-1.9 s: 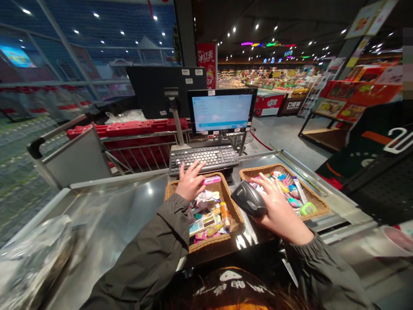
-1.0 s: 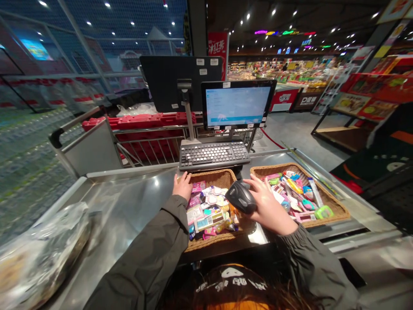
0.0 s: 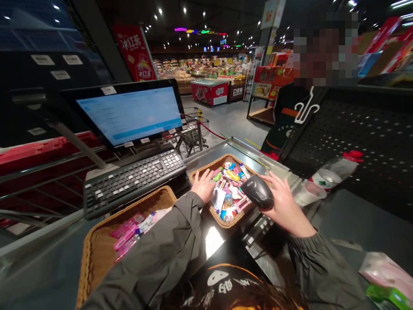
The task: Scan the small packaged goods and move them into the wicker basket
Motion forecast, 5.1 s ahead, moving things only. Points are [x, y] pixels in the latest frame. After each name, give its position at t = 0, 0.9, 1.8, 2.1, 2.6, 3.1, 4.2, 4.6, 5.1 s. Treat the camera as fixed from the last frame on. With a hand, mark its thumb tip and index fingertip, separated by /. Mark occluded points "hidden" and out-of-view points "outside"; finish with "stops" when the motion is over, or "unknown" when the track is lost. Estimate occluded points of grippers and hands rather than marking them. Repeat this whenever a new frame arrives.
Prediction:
black handheld barcode scanner: [257, 192] [253, 179] [222, 191] [198, 195] [179, 213] [171, 220] [179, 223] [216, 204] [254, 188]
white packet with red edge: [218, 198] [220, 192] [193, 164] [165, 169] [136, 182] [123, 195] [164, 224] [162, 222] [161, 219]
left hand: [211, 192]/[216, 186] [215, 186]/[215, 186] [178, 167]/[178, 173] [149, 176]/[151, 182] [118, 192]/[121, 196] [104, 205]/[108, 210] [155, 222]/[156, 222] [174, 211]/[174, 202] [213, 197]/[213, 184]
right hand: [259, 203]/[255, 188] [254, 188]/[250, 175] [226, 198]/[220, 183] [205, 203]/[199, 190] [187, 220]/[177, 206] [180, 228]/[171, 215] [187, 232]/[179, 216] [221, 216]/[214, 197] [255, 199]/[252, 183]

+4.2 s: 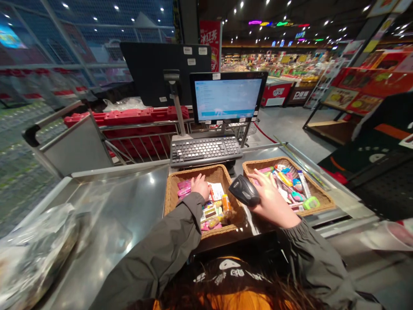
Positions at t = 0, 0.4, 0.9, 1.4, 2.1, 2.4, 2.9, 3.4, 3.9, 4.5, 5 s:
black handheld barcode scanner: [245, 191] [281, 190] [329, 192] [337, 191] [328, 186] [324, 184] [300, 175] [271, 175] [260, 174] [256, 177] [249, 182]
small pink and blue pack: hidden hidden hidden hidden [275, 181] [281, 163] [266, 153] [241, 150] [232, 149] [225, 151] [215, 168]
left hand: [211, 187]/[210, 187] [233, 184]/[232, 177] [269, 186]/[269, 176] [281, 203]/[277, 188] [273, 186]/[272, 182] [272, 168]/[272, 166] [255, 159]/[256, 158] [231, 157]/[233, 155] [222, 157]/[223, 155] [216, 159]/[218, 156] [208, 175]/[209, 172]
right hand: [250, 201]/[245, 186] [285, 202]/[281, 184] [328, 202]/[327, 186] [338, 201]/[336, 187] [328, 195]/[326, 179] [323, 191]/[321, 177] [303, 183]/[300, 170] [276, 182]/[271, 169] [265, 183]/[260, 170] [261, 187]/[256, 171] [252, 192]/[247, 173]

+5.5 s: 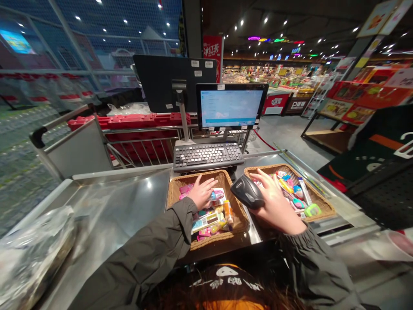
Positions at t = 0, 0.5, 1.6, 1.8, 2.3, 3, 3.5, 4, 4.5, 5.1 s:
black handheld barcode scanner: [247, 193] [263, 198] [360, 210] [364, 210] [362, 208] [341, 202] [312, 196] [282, 185] [279, 186] [280, 188]
slim teal, pink and green pack: hidden hidden [291, 175] [291, 175] [292, 175] [294, 166] [272, 156] [257, 153] [254, 154] [250, 157]
left hand: [210, 200]/[213, 196] [219, 214]/[218, 203] [304, 205]/[299, 195] [302, 203]/[299, 197] [298, 193]/[300, 191] [287, 166]/[286, 162] [263, 158]/[262, 154] [247, 157]/[247, 152] [243, 158]/[243, 154] [239, 162]/[238, 157]
right hand: [252, 203]/[246, 187] [266, 209]/[262, 191] [363, 221]/[359, 205] [365, 220]/[361, 206] [366, 220]/[362, 204] [345, 214]/[339, 196] [314, 204]/[311, 186] [284, 193]/[282, 177] [281, 194]/[279, 179] [280, 197]/[280, 181]

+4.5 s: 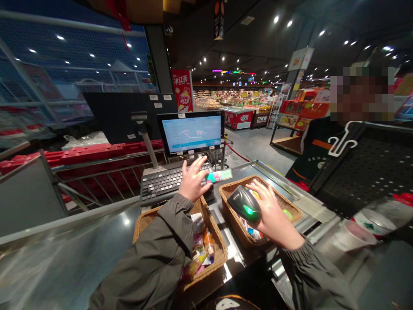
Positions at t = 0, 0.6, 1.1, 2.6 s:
black handheld barcode scanner: [245, 205] [245, 207] [230, 210] [243, 210]
slim teal, pink and green pack: [219, 176] [215, 179] [197, 191] [169, 222]
left hand: [210, 182]/[209, 177] [206, 186]/[205, 181] [189, 197]/[188, 193] [209, 219]/[208, 210]
right hand: [247, 213]/[243, 198] [247, 217]/[244, 200] [236, 221]/[230, 205] [246, 223]/[241, 203]

